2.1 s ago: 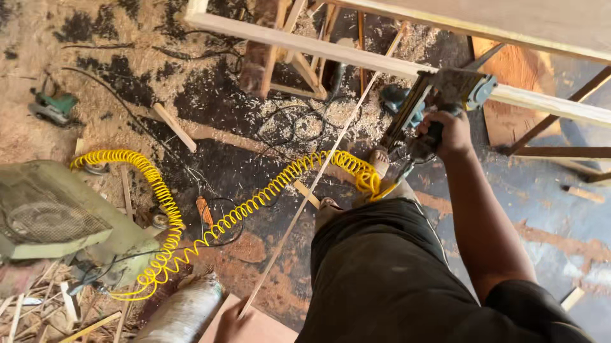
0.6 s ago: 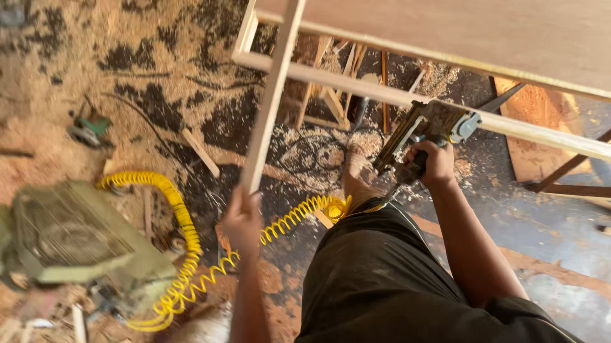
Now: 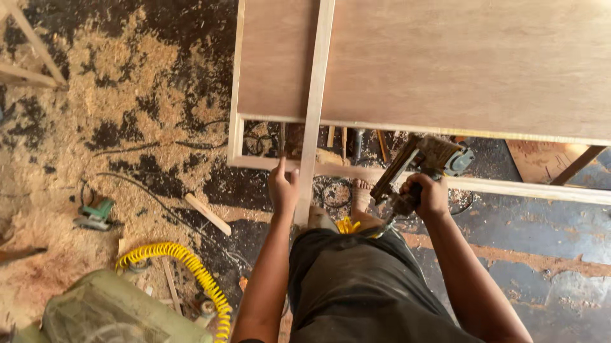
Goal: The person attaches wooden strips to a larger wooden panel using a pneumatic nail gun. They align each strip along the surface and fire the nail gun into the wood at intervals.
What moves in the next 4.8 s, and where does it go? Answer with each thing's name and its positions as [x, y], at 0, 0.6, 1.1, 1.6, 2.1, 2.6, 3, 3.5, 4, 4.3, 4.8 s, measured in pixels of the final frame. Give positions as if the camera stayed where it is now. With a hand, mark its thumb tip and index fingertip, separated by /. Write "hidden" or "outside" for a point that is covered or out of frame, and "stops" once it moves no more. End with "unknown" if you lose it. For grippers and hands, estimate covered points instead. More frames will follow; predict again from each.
pneumatic nail gun: [425, 167] [385, 149] [393, 122] [387, 122] [396, 127] [399, 128] [398, 128] [397, 125] [395, 125] [398, 109] outside
long thin wooden strip: [316, 95] [324, 67] [337, 58] [338, 62] [339, 67] [337, 68] [338, 70] [339, 69] [339, 61] [339, 57] [343, 48]
yellow coiled air hose: [196, 267] [175, 201] [200, 163] [202, 158] [209, 159] [219, 154] [219, 154] [219, 150] [210, 151] [205, 138] [202, 121]
left hand: [293, 170]/[281, 158] [327, 81]/[317, 57] [344, 77]/[331, 51] [345, 78]/[331, 55] [342, 72]/[331, 53] [344, 84]/[329, 52] [345, 83]/[329, 52] [346, 84]/[330, 55] [347, 78]/[331, 48] [335, 23]/outside [347, 11]/outside
right hand: [415, 177]/[414, 180] [375, 158]/[372, 161] [378, 137]/[379, 132] [373, 135]/[374, 125] [379, 140]/[380, 132] [383, 141]/[386, 126] [381, 139]/[385, 126] [380, 137]/[384, 122] [380, 138]/[383, 124] [384, 118]/[387, 106] outside

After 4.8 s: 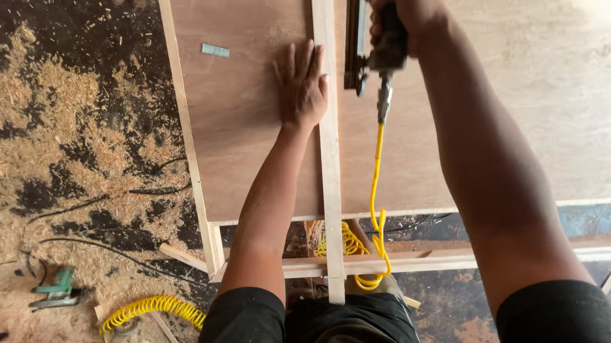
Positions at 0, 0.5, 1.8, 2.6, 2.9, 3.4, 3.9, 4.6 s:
pneumatic nail gun: [380, 33] [370, 27] [380, 180] [472, 282] [562, 272] outside outside outside
long thin wooden strip: [328, 119] [330, 117] [330, 126] [347, 129] [444, 152] [486, 142] [487, 138] [475, 141]
yellow coiled air hose: [172, 305] [164, 296] [172, 307] outside outside outside outside outside
left hand: [326, 73]/[320, 42] [328, 77]/[321, 46] [324, 73]/[320, 43] [357, 109]/[336, 78] [457, 128]/[438, 102] [499, 121]/[488, 95] [502, 108]/[491, 79] [487, 118]/[481, 93]
right hand: outside/[381, 7] outside [371, 199]/[365, 191] [464, 299]/[455, 285] [553, 289]/[540, 267] [607, 276]/[589, 254] outside/[598, 253] outside/[602, 268]

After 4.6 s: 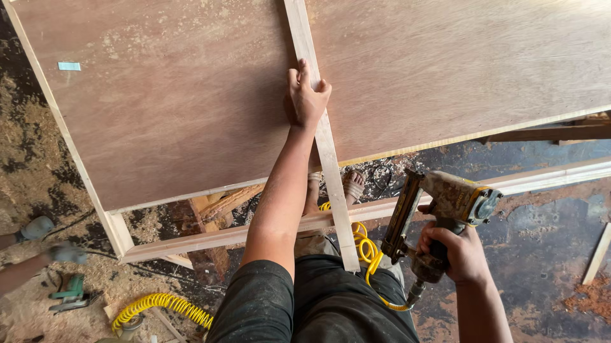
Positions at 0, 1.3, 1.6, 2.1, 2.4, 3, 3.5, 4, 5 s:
pneumatic nail gun: [445, 212] [437, 209] [440, 213] [434, 213] [432, 210] [377, 211] [355, 184] [359, 185] [361, 184]
yellow coiled air hose: [177, 304] [195, 287] [193, 282] [194, 281] [192, 279] [185, 280] [163, 279] [164, 261] [169, 247]
left hand: [321, 81]/[303, 58] [320, 82]/[302, 57] [318, 81]/[301, 56] [318, 81]/[299, 57] [319, 80]/[301, 56] [321, 79]/[300, 57] [316, 62]/[301, 54] outside outside
right hand: [432, 232]/[424, 209] [424, 227]/[416, 204] [425, 231]/[417, 207] [418, 232]/[412, 208] [416, 230]/[410, 205] [373, 232]/[370, 223] [347, 202]/[347, 197] [351, 203]/[352, 195] [354, 203]/[354, 202]

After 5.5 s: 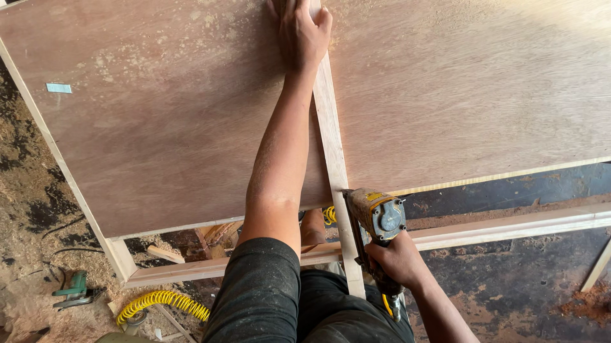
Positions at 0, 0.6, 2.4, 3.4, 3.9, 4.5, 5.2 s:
pneumatic nail gun: [379, 227] [381, 228] [376, 101] [440, 251] [601, 284] outside [556, 225]
long thin wooden strip: [328, 122] [329, 119] hidden hidden [416, 138] [472, 124] [468, 120]
yellow coiled air hose: [177, 299] [178, 289] [158, 293] [182, 332] [478, 291] outside outside
left hand: [321, 10]/outside [322, 10]/[313, 4] unknown
right hand: [371, 249]/[371, 248] [373, 248]/[374, 251] [361, 124]/[363, 119] [428, 271]/[422, 255] [584, 301]/[573, 278] outside/[609, 247] [547, 248]/[533, 227]

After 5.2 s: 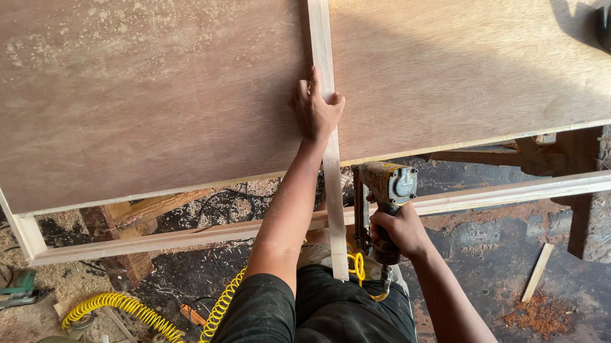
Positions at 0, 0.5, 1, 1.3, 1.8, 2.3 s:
pneumatic nail gun: [385, 198] [379, 195] [363, 166] [363, 167] [367, 166] [374, 173]
yellow coiled air hose: [220, 307] [133, 298] [214, 291] [214, 288] [218, 286] [175, 302]
left hand: [336, 96]/[314, 66] [336, 32]/outside [329, 30]/outside [329, 31]/[301, 2] [330, 27]/outside [327, 33]/[302, 4]
right hand: [375, 218]/[369, 201] [367, 212]/[366, 209] [352, 186]/[351, 192] [354, 187]/[353, 193] [356, 186]/[356, 188] [364, 192]/[363, 192]

